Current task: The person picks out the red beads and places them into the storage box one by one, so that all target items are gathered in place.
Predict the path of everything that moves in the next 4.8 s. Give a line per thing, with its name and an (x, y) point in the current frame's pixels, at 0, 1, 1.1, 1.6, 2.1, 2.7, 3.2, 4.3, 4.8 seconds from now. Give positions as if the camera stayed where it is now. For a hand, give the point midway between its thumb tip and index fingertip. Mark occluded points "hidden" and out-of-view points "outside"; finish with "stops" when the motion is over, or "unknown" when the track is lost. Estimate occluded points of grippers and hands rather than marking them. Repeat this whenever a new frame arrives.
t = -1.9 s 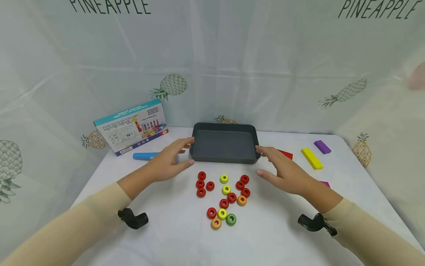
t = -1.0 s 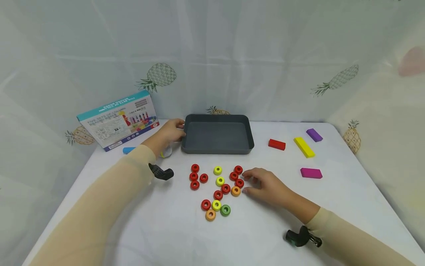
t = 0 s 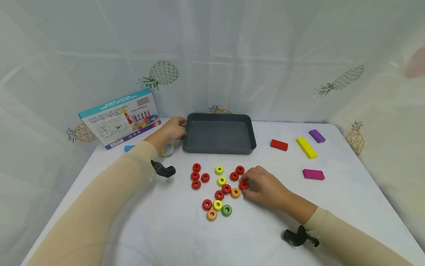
red bead: (244, 185) (231, 130) stops
red bead: (240, 170) (240, 170) (240, 170) (240, 170) (240, 171) (245, 156) (236, 136) (235, 139) (235, 139)
right hand: (244, 189) (233, 132) (233, 133) (242, 142) (241, 174) (247, 159) (239, 139) (238, 177) (233, 181)

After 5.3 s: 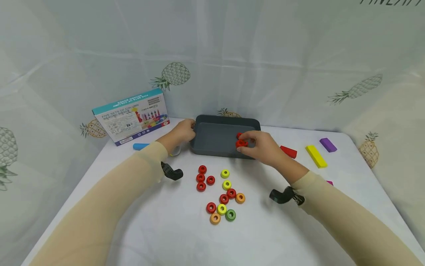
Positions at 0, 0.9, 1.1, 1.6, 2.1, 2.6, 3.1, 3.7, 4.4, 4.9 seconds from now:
red bead: (240, 144) (230, 142) stops
red bead: (231, 193) (231, 193) (231, 193) (231, 193) (231, 193) (235, 182) (235, 129) (230, 128) stops
right hand: (240, 147) (235, 138) (236, 160) (234, 198) (231, 198) (236, 186) (237, 131) (231, 129) (233, 124) (230, 175)

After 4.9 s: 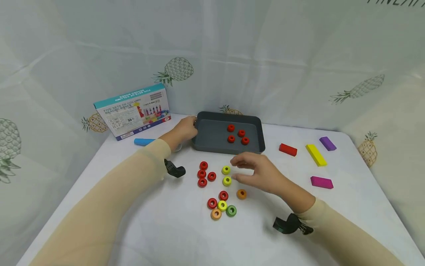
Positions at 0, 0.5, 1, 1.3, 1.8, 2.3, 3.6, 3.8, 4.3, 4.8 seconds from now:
red bead: (223, 196) (223, 196) (224, 195) (225, 193) (226, 143) (219, 136) (218, 139) stops
right hand: (233, 172) (226, 199) (223, 201) (224, 197) (227, 145) (219, 137) (219, 177) (214, 198) (209, 205) (209, 203)

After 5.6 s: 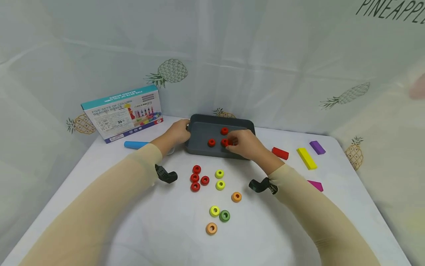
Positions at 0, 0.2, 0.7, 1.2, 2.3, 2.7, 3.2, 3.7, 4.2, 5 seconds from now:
red bead: (205, 180) (205, 180) (205, 180) (205, 180) (205, 179) (211, 164) (219, 144) (220, 149) stops
right hand: (227, 146) (227, 147) (231, 143) (225, 151) (202, 182) (209, 167) (217, 145) (219, 145) (202, 179) (191, 195)

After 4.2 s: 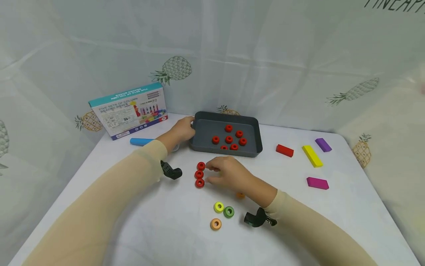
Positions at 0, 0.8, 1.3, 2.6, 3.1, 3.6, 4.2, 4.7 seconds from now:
red bead: (199, 183) (198, 186) (213, 151) (219, 135) stops
red bead: (199, 174) (199, 174) (199, 174) (199, 174) (199, 174) (198, 174) (201, 168) (228, 131)
right hand: (206, 176) (195, 191) (211, 154) (223, 128) (205, 156) (195, 176) (199, 170) (227, 133)

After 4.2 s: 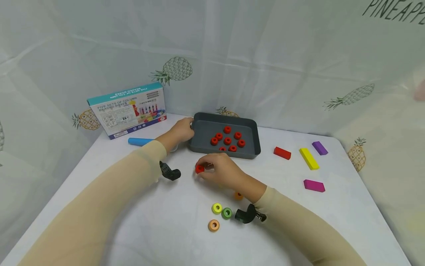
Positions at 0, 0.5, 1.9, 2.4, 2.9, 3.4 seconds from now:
red bead: (200, 169) (227, 132) (234, 139) (234, 139) (234, 139) hidden
red bead: (199, 166) (199, 166) (199, 166) (199, 164) (199, 162) (210, 127)
right hand: (199, 171) (227, 135) (204, 157) (198, 166) (198, 163) (209, 129)

